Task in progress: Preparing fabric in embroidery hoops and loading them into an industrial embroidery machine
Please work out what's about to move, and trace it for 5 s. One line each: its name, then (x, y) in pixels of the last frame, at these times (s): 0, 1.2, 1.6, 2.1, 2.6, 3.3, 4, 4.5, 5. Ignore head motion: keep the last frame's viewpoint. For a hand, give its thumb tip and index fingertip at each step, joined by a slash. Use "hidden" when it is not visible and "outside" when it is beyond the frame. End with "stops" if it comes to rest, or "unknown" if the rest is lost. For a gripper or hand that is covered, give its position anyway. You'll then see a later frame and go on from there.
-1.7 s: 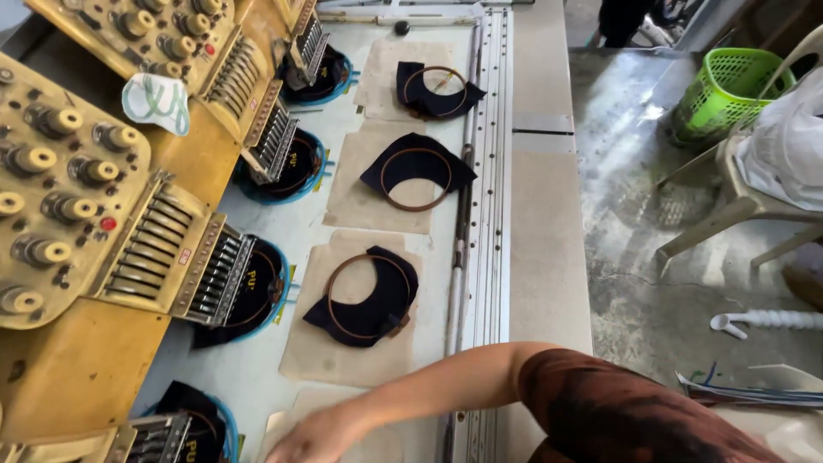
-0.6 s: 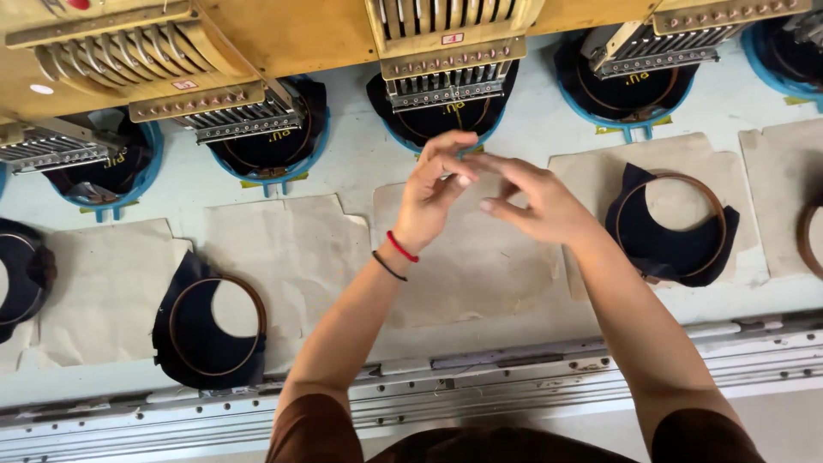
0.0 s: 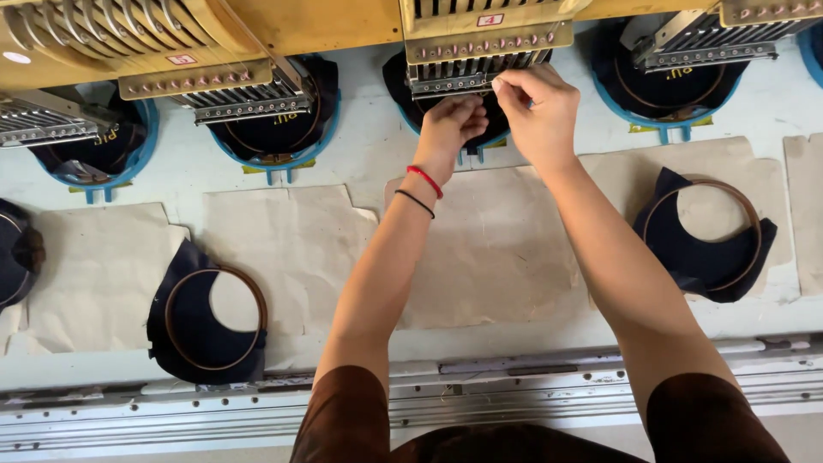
left hand: (471, 102)/(480, 103) (464, 94)/(470, 96) (472, 118)/(467, 127) (461, 103)/(473, 98) (458, 101)/(456, 100) (458, 101)/(460, 97) (460, 101)/(462, 97) (466, 91)/(469, 98) (462, 88)/(449, 94)
right hand: (499, 79)/(496, 85) (494, 80)/(491, 87) (496, 109)/(472, 102) (498, 109)/(496, 114) (478, 99)/(477, 102) (476, 99)/(474, 102) (477, 98)/(475, 103) (479, 93)/(477, 100) (491, 89)/(486, 91)

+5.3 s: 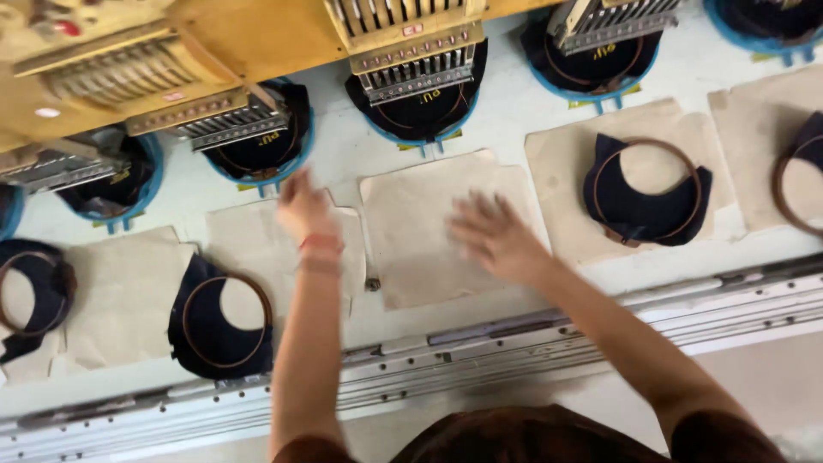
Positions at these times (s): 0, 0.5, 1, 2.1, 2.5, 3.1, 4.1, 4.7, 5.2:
left hand: (307, 178)/(306, 176) outside (398, 441)/(390, 442) outside outside outside outside outside outside
right hand: (461, 248)/(449, 220) (480, 322)/(475, 313) outside outside outside outside outside outside outside

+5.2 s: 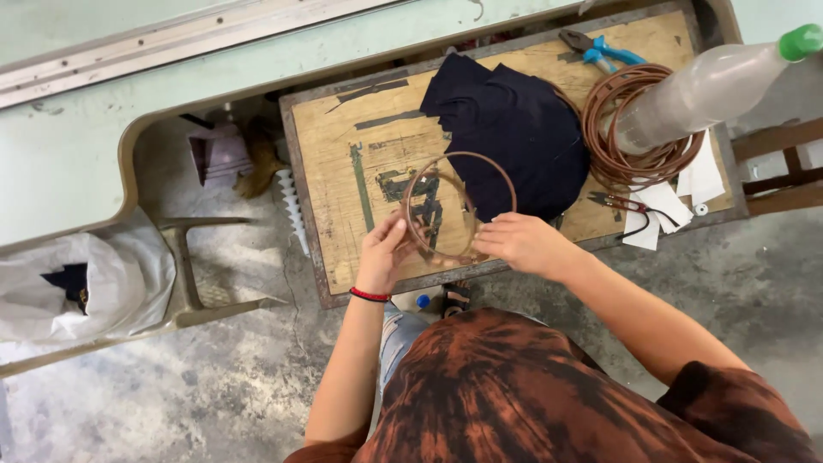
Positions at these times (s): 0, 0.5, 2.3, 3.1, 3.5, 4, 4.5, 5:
brown outer hoop ring with clamp: (440, 216) (417, 240) (400, 197) (411, 195) (412, 198) (415, 195) stops
brown inner hoop ring: (463, 206) (683, 153) hidden (333, 160) (333, 133) stops
brown outer hoop ring with clamp: hidden hidden hidden (329, 161) (329, 134) stops
left hand: (399, 225)/(406, 212) (378, 245)/(379, 240) (347, 227)/(368, 213) (345, 199)/(318, 184) (400, 232)/(398, 228) (406, 236)/(399, 229) (348, 191)/(346, 182) (388, 210)/(385, 193)
right hand: (496, 244)/(478, 239) (627, 157)/(633, 162) unknown

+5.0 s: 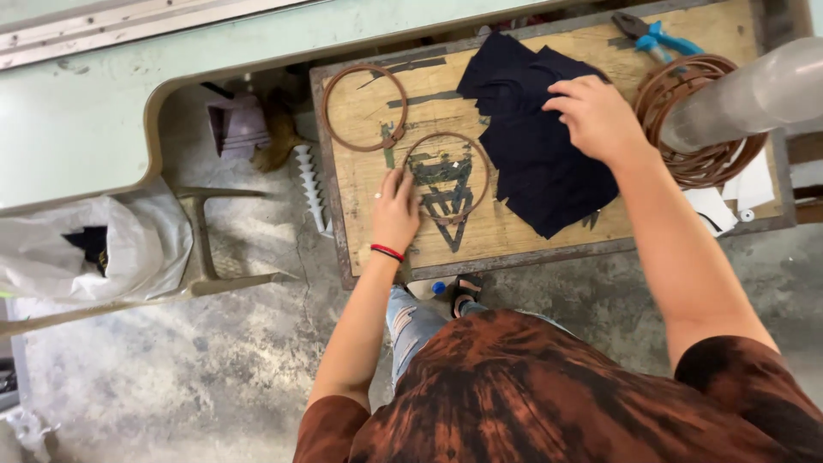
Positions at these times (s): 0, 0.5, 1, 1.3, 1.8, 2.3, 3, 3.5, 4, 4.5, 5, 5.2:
brown inner hoop ring: (365, 108) (365, 108) (365, 108) (365, 108) (365, 108) (365, 108) (361, 105) (440, 172) (436, 165) (427, 143) (426, 128) (423, 124)
curved navy fabric piece: (566, 109) (554, 128) (451, 216) (444, 200) (440, 201) (446, 200) stops
left hand: (416, 193)/(413, 174) (446, 206)/(430, 169) (416, 206)/(398, 166) (458, 249)/(444, 197) (447, 230)/(456, 198) (383, 153)/(379, 134) (396, 152)/(388, 150) (435, 225)/(421, 174) (436, 224)/(408, 170) stops
right hand: (566, 116)/(547, 108) (586, 109)/(557, 114) (465, 189)/(467, 183) (459, 182)/(462, 174) (466, 177)/(454, 166) (468, 189)/(464, 182) (519, 186)/(517, 182) (490, 185)/(487, 171) (475, 210)/(474, 176) (471, 213)/(476, 176) (470, 216)/(482, 186) (470, 215)/(481, 191)

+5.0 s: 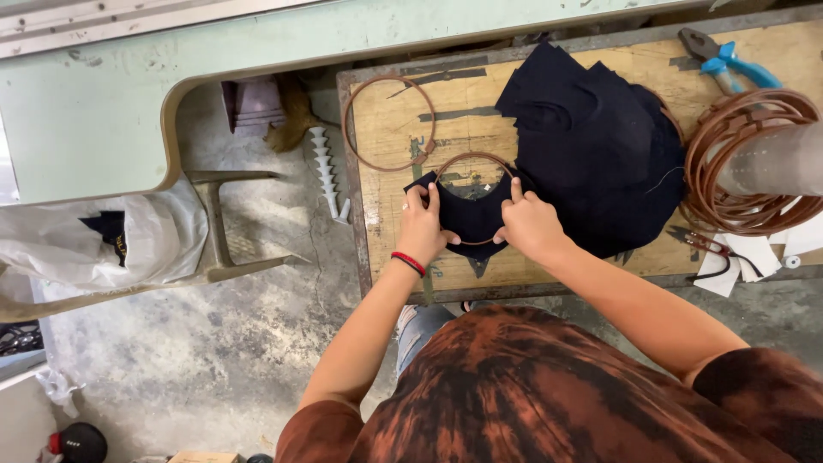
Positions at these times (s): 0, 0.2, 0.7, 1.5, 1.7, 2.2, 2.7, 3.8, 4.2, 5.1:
brown outer hoop ring with clamp: (475, 198) (475, 198) (475, 198) (475, 198) (475, 198) (475, 198) (473, 206) (465, 189) (466, 186) outside
brown inner hoop ring: (475, 199) (473, 200) (472, 199) (474, 198) (473, 203) (467, 200) (472, 198) (464, 183) (465, 179) (583, 454)
curved navy fabric piece: (472, 220) (472, 220) (472, 220) (472, 220) (472, 220) (472, 220) (473, 219) (461, 205) (462, 197) outside
left hand: (461, 244)/(433, 185) (460, 243)/(431, 186) (462, 245)/(431, 187) (466, 247)/(432, 188) (464, 247)/(431, 189) (461, 245)/(429, 187) (470, 262)/(474, 241) (459, 252)/(479, 233) (460, 241)/(479, 229) outside
right hand: (497, 241)/(512, 210) (497, 240)/(510, 214) (496, 239)/(508, 218) (488, 247)/(507, 214) (487, 246)/(504, 215) (485, 245)/(499, 212) (487, 254)/(485, 245) (487, 233)/(487, 226) (487, 219)/(487, 216) outside

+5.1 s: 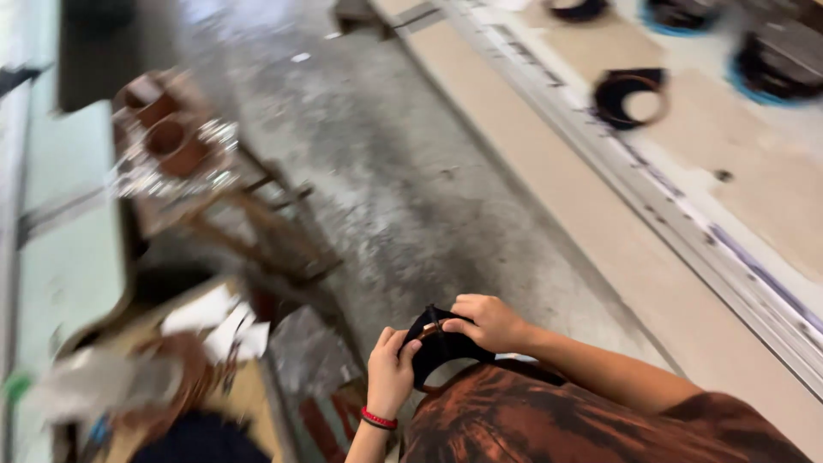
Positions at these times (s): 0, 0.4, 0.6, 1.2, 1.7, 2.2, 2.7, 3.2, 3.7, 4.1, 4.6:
brown outer hoop ring with clamp: (444, 356) (503, 267) (509, 244) (555, 219) (805, 246) (796, 249) stops
brown inner hoop ring: (444, 356) (494, 278) (499, 254) (549, 229) (800, 252) stops
curved navy fabric piece: (440, 345) (506, 256) (514, 235) (565, 213) (793, 226) (794, 243) stops
left hand: (415, 342)/(415, 346) (485, 240)/(484, 242) (497, 208)/(489, 213) (552, 143)/(559, 148) (598, 215)/(602, 223) outside outside outside outside outside outside
right hand: (446, 325)/(463, 327) (548, 224)/(561, 242) (560, 202)/(566, 223) (598, 180)/(596, 190) (794, 216)/outside outside outside outside outside outside outside

